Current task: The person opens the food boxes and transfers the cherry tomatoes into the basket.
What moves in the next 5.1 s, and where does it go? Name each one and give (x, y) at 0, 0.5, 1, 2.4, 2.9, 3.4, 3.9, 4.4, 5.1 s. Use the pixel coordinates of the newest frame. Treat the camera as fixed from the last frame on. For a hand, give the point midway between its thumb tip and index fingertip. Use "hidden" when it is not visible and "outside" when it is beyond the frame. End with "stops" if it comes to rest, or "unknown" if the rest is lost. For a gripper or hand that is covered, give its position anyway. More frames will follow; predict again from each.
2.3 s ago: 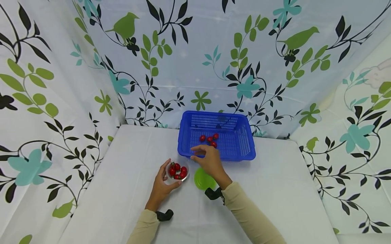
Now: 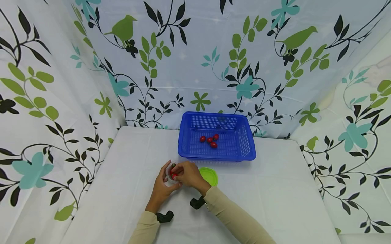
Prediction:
red cherry tomato: (175, 175) (176, 172) (178, 165) (200, 136) (211, 133) (216, 132) (217, 131) (220, 134) (220, 137)
right hand: (171, 176) (172, 171) (174, 164) (197, 136) (208, 133) (212, 131) (215, 131) (216, 133) (217, 137)

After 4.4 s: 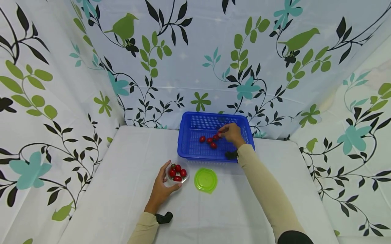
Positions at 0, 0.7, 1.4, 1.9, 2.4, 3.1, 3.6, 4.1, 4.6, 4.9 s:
red cherry tomato: (220, 134) (220, 137) (219, 140) (218, 143) stops
right hand: (216, 134) (217, 137) (217, 140) (217, 137) (212, 129) (199, 137) (189, 151) (181, 161) (174, 165) (172, 165)

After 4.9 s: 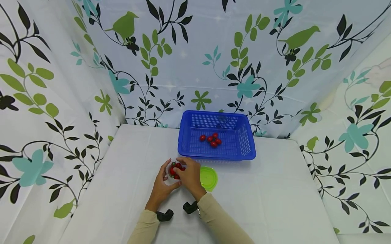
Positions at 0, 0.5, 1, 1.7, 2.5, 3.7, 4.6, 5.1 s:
cherry tomato with green stem: (173, 165) (173, 165) (173, 165) (176, 164) (178, 154) (192, 134) (197, 131) (198, 134)
right hand: (172, 163) (170, 163) (169, 163) (172, 162) (175, 153) (189, 133) (194, 130) (195, 132)

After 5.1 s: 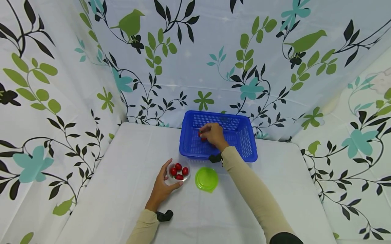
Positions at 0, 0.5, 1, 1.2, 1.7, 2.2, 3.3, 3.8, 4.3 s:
cherry tomato with green stem: (200, 134) (202, 136) (206, 138) (206, 139) (206, 140) (203, 143) stops
right hand: (197, 133) (200, 136) (202, 138) (203, 139) (203, 139) (203, 136) (191, 135) (186, 147) (180, 157)

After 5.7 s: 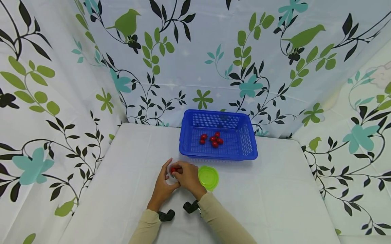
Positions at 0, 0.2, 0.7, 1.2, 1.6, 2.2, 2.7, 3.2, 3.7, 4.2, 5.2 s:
red cherry tomato: (173, 171) (173, 171) (173, 171) (174, 172) (174, 173) (173, 170) (176, 167) (178, 162) (182, 155) (187, 146) (204, 136)
right hand: (169, 169) (170, 169) (170, 169) (170, 170) (169, 170) (169, 170) (171, 167) (174, 161) (177, 154) (183, 146) (200, 136)

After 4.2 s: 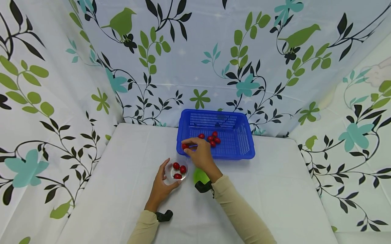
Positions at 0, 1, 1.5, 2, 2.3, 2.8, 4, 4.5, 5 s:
red cherry tomato: (185, 146) (201, 136) (211, 131) (215, 130) (216, 130) (218, 131) (219, 136) stops
right hand: (180, 146) (198, 135) (207, 131) (211, 130) (213, 130) (215, 131) (216, 136) (216, 136) (214, 127)

